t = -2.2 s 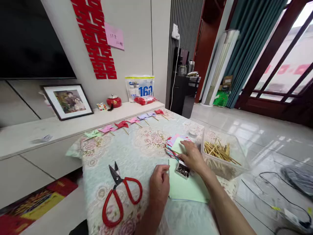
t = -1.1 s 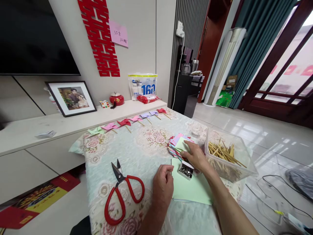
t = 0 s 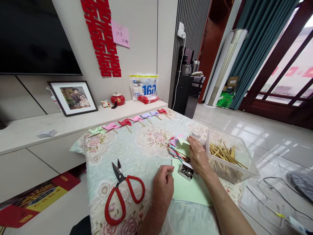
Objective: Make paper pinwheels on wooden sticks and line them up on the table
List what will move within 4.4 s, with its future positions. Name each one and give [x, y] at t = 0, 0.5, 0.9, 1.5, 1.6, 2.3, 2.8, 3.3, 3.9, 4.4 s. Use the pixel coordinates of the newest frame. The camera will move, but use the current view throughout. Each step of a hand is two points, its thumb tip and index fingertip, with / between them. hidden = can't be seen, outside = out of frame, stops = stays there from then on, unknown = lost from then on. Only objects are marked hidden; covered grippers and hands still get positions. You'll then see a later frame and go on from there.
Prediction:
small light green paper square: [184, 147] [166, 159] [162, 163] [168, 168] [168, 168] [169, 166] [164, 187] [155, 222] [149, 221] [147, 217]
red-handled scissors: [123, 186] [123, 186] [123, 186] [123, 186] [123, 186] [123, 186] [123, 186] [123, 186] [115, 180] [111, 184]
left hand: [170, 176]/[174, 170] [155, 160]/[167, 155] [164, 167]/[161, 155] [169, 170]/[168, 158] [168, 169]/[168, 159] [174, 176]/[173, 164] [159, 196]/[155, 178] [141, 229]/[146, 207] [106, 208]/[119, 191] outside/[159, 231]
right hand: [191, 146]/[186, 139] [178, 163]/[167, 156] [183, 165]/[175, 152] [177, 167]/[175, 153] [177, 168]/[175, 153] [174, 169]/[179, 147] [166, 189]/[169, 161] [167, 215]/[159, 192] [164, 212]/[156, 191] [160, 213]/[153, 194]

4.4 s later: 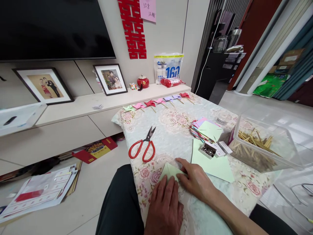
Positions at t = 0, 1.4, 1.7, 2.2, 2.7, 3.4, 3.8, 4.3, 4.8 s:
small light green paper square: [170, 173] [171, 175] [172, 174] [172, 173] [172, 182] [175, 188] [176, 192] [178, 185] [181, 182]
left hand: [180, 200]/[180, 184] [169, 205]/[169, 189] [178, 203]/[176, 189] [170, 199]/[175, 184] [169, 180]/[169, 164] [178, 177]/[177, 164] [181, 180]/[181, 169] [163, 169]/[175, 171] [179, 187]/[181, 172]
right hand: [181, 174]/[175, 160] [192, 188]/[185, 188] [190, 174]/[183, 173] [184, 177]/[176, 172] [180, 181]/[180, 185] [181, 186]/[178, 178] [183, 188]/[179, 181] [183, 179]/[184, 179] [182, 173]/[184, 174]

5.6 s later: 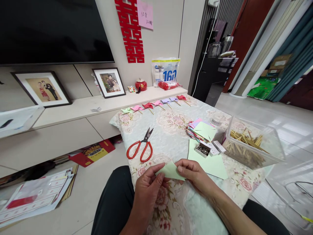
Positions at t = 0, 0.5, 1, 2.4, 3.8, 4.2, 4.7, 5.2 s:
small light green paper square: [171, 171] [168, 169] [169, 170] [169, 171] [165, 177] [167, 177] [165, 179] [166, 180]
left hand: [166, 172]/[164, 165] [164, 169]/[162, 166] [164, 172]/[163, 168] [165, 171]/[167, 173] [163, 195]/[169, 185] [163, 196]/[169, 186] [162, 200]/[169, 187] [162, 202]/[169, 189]
right hand: [176, 168]/[173, 172] [176, 166]/[176, 167] [176, 168]/[175, 165] [178, 168]/[174, 171] [174, 187]/[172, 190] [176, 169]/[173, 171] [174, 178]/[176, 178] [175, 185]/[177, 181]

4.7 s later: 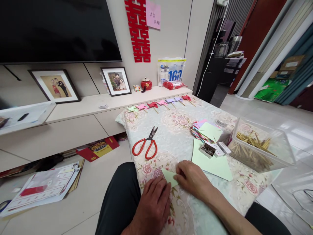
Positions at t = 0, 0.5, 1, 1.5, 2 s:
small light green paper square: [170, 177] [171, 178] [172, 176] [157, 173] [144, 163]
left hand: [166, 197]/[173, 185] [166, 198]/[173, 187] [173, 183]/[170, 160] [159, 172]/[156, 167] [143, 161]/[144, 156]
right hand: [178, 176]/[180, 177] [179, 184]/[181, 180] [178, 182]/[167, 166] [169, 163]/[167, 162] [149, 146]/[149, 143]

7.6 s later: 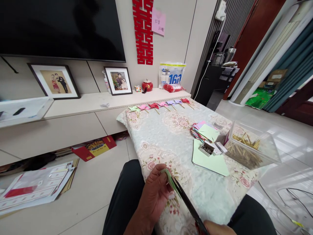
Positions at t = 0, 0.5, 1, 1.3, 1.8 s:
small light green paper square: [171, 181] [171, 180] [176, 181] [179, 186] [188, 197]
red-handled scissors: hidden hidden [216, 189] [201, 178] [206, 168]
left hand: [167, 174]/[165, 169] [168, 173]/[166, 168] [174, 176]/[170, 165] [178, 184]/[169, 162] [175, 178]/[185, 177]

